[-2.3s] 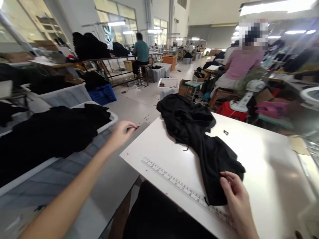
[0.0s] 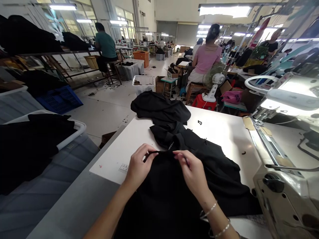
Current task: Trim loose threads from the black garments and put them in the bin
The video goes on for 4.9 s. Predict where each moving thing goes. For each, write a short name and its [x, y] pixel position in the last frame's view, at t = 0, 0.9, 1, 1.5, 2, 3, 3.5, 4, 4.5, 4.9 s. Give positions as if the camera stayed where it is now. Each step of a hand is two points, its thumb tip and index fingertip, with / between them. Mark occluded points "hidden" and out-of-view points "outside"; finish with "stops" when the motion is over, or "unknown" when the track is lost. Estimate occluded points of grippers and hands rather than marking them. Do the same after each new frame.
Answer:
thread snips: [185, 159] [185, 159] [187, 162] [172, 169] [171, 169] [180, 160] [204, 157] [196, 161] [212, 164] [186, 157]
black garment: [164, 183] [166, 190] [166, 190] [167, 192] [167, 193] [169, 189] [81, 168] outside hidden hidden
black garment: [217, 166] [217, 166] [217, 166] [217, 166] [217, 166] [217, 166] [217, 166] [184, 148] [188, 153] [194, 159]
left hand: [154, 152]/[156, 156] [164, 168]/[161, 168] [163, 168]/[159, 167] [167, 168]/[162, 167] [167, 169]/[162, 168] [163, 166]/[158, 167] unknown
right hand: [180, 155]/[174, 157] [174, 163]/[167, 164] [179, 162]/[172, 166] [174, 167]/[174, 175] [173, 167]/[173, 175] [183, 160]/[180, 165] [204, 154]/[201, 157] [188, 161]/[192, 153] [203, 161]/[202, 162] [181, 155]/[184, 159]

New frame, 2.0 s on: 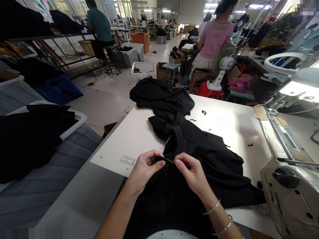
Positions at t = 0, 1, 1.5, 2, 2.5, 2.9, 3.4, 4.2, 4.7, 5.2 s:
thread snips: [171, 161] [182, 152] [207, 149] [198, 153] [215, 156] [187, 149] [225, 178] [179, 179] [186, 173] [178, 167]
black garment: [167, 187] [169, 183] [74, 162] outside hidden hidden hidden hidden hidden hidden
black garment: [219, 163] [219, 163] [219, 163] [187, 141] [191, 146] [198, 153] [188, 150] [194, 160] [193, 159] [191, 158]
right hand: [174, 159]/[174, 167] [185, 152]/[181, 156] [207, 146]/[204, 149] [190, 152]/[195, 144] [205, 153]/[205, 154] [183, 146]/[186, 150] [215, 167]/[215, 172] [166, 182]/[164, 180] [172, 179]/[166, 168] [182, 169]/[177, 173]

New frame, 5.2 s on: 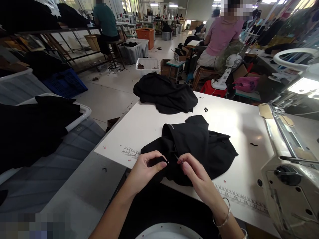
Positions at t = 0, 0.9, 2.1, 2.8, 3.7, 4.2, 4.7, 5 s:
thread snips: [178, 159] [173, 162] [188, 159] [182, 160] [166, 140] [223, 135] [212, 146] [207, 151]
black garment: [192, 147] [192, 146] [192, 146] [192, 145] [202, 149] [111, 157] outside hidden
left hand: [168, 162]/[166, 165] [172, 162]/[171, 164] [177, 167]/[178, 169] [165, 168]/[165, 171] [167, 173]/[168, 171] unknown
right hand: [182, 161]/[177, 166] [177, 165]/[176, 171] [189, 160]/[187, 164] [186, 164]/[180, 163] [164, 138]/[159, 135] [208, 137]/[206, 135] unknown

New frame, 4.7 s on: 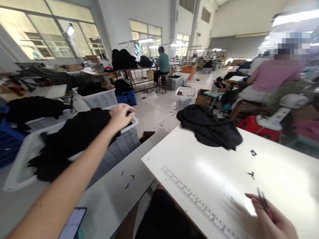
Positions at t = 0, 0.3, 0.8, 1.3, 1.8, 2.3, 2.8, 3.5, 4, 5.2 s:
thread snips: [271, 205] [261, 209] [278, 218] [239, 159] [318, 177] [272, 211] outside outside [259, 238] [258, 231]
black garment: hidden hidden hidden hidden [246, 162] [231, 200] [244, 214] [248, 220] [253, 225] [236, 235]
pile of black garments: [209, 127] [210, 124] [217, 146] [248, 195] [233, 158] stops
left hand: [132, 112]/[132, 111] [203, 133]/[204, 122] [231, 180]/[232, 166] [220, 211]/[234, 199] [204, 147]/[212, 144] [187, 191]/[199, 194] [165, 177]/[179, 173] [198, 179]/[192, 193] [207, 182]/[205, 185] [215, 203]/[201, 198]

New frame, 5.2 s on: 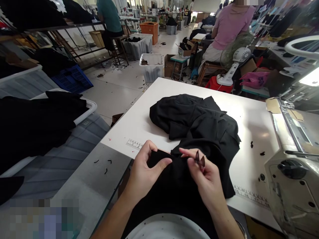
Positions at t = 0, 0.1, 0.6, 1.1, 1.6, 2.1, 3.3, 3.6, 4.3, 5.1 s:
thread snips: [200, 162] [212, 159] [200, 168] [184, 160] [182, 162] [185, 163] [221, 145] [210, 147] [207, 137] [254, 181]
black garment: [184, 173] [185, 173] [182, 176] [183, 176] [182, 179] [183, 178] [8, 159] outside hidden hidden
black garment: hidden hidden hidden hidden hidden hidden [201, 123] [201, 123] [193, 120] [187, 149]
right hand: [188, 159]/[180, 153] [199, 156]/[188, 154] [185, 164]/[190, 172] [188, 162]/[187, 165] [186, 162]/[185, 168] [189, 162]/[187, 167] [222, 138]/[214, 141] [201, 143]/[202, 141] [199, 136]/[210, 121] [234, 173]/[232, 169]

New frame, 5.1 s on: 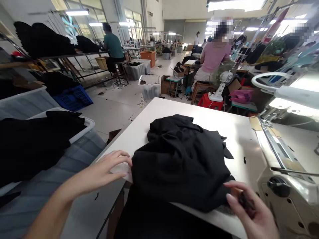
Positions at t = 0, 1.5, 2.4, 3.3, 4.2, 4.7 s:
thread snips: [247, 202] [174, 165] [181, 169] [172, 173] [185, 178] [192, 204]
black garment: [182, 169] [179, 178] [176, 184] [174, 190] [172, 189] [178, 178]
left hand: [128, 168]/[130, 166] [143, 164]/[150, 168] [154, 168]/[143, 175] [156, 171]/[146, 177] [159, 179]/[148, 185] [160, 192]/[159, 210]
right hand: [228, 193]/[227, 190] [160, 167]/[156, 160] [178, 171]/[176, 168] [175, 172]/[173, 178] [169, 183]/[171, 170] [178, 182]/[176, 189]

